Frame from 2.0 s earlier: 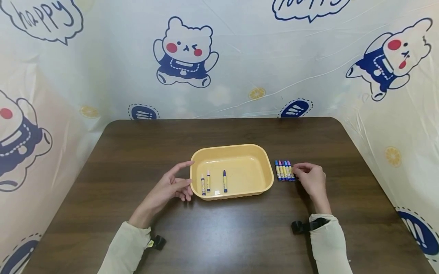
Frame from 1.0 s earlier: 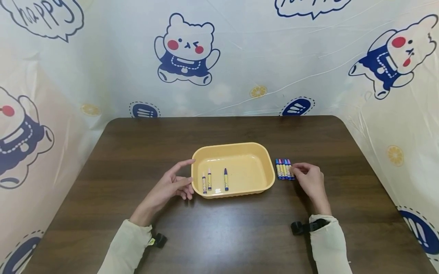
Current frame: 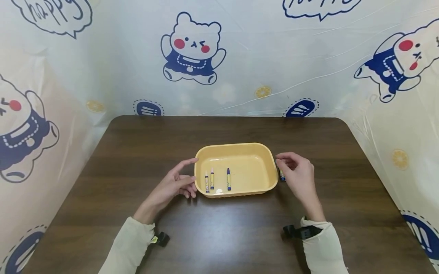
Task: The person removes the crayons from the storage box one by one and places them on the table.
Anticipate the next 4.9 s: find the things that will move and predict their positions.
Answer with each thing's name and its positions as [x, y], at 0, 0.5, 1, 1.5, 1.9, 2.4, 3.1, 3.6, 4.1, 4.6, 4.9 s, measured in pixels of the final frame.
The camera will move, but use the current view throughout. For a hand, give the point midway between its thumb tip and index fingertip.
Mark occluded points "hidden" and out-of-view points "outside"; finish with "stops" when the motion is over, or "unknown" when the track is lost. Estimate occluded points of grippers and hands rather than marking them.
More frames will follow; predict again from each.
dark blue crayon: [229, 180] [229, 180] [229, 180] [229, 178] [228, 178] [228, 175] [245, 161] [284, 156] [299, 167] [298, 170] [297, 170]
right hand: [272, 159] [241, 160] [219, 171] [226, 180] [225, 180] [224, 176] [238, 162] [278, 154] [293, 162] [293, 167] [293, 168]

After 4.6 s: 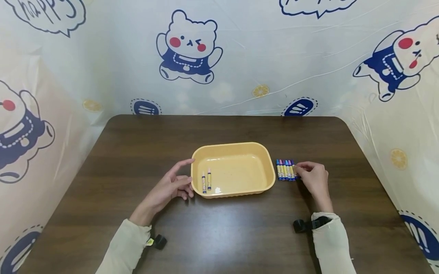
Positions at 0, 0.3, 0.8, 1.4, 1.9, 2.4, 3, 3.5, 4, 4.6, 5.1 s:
right hand: [291, 166] [290, 168] [290, 170] [289, 171] [289, 169] [275, 161] [229, 163] [209, 168] [203, 178] [205, 186] [208, 184]

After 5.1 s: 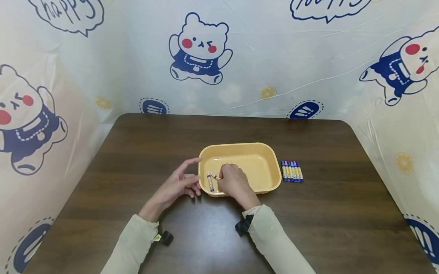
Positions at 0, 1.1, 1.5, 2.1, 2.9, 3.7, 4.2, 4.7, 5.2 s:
pale pink crayon: [218, 179] [218, 176] [218, 174] [225, 167] [284, 160] [304, 171] stops
right hand: [215, 181] [212, 177] [212, 175] [220, 169] [277, 162] [301, 170] [300, 172] [307, 167] [296, 163]

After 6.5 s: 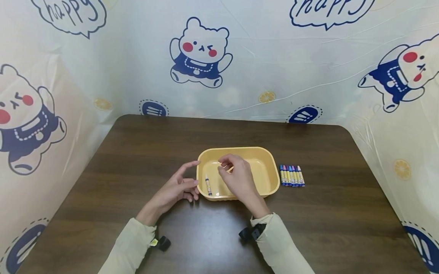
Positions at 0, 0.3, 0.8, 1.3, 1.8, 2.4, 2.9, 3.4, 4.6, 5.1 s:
white crayon: [208, 185] [208, 185] [208, 183] [213, 181] [213, 182] [214, 179] [217, 174] [225, 165] [307, 171] [304, 175]
right hand: [213, 165] [203, 175] [203, 186] [209, 183] [212, 183] [211, 181] [212, 175] [219, 166] [303, 172] [302, 174]

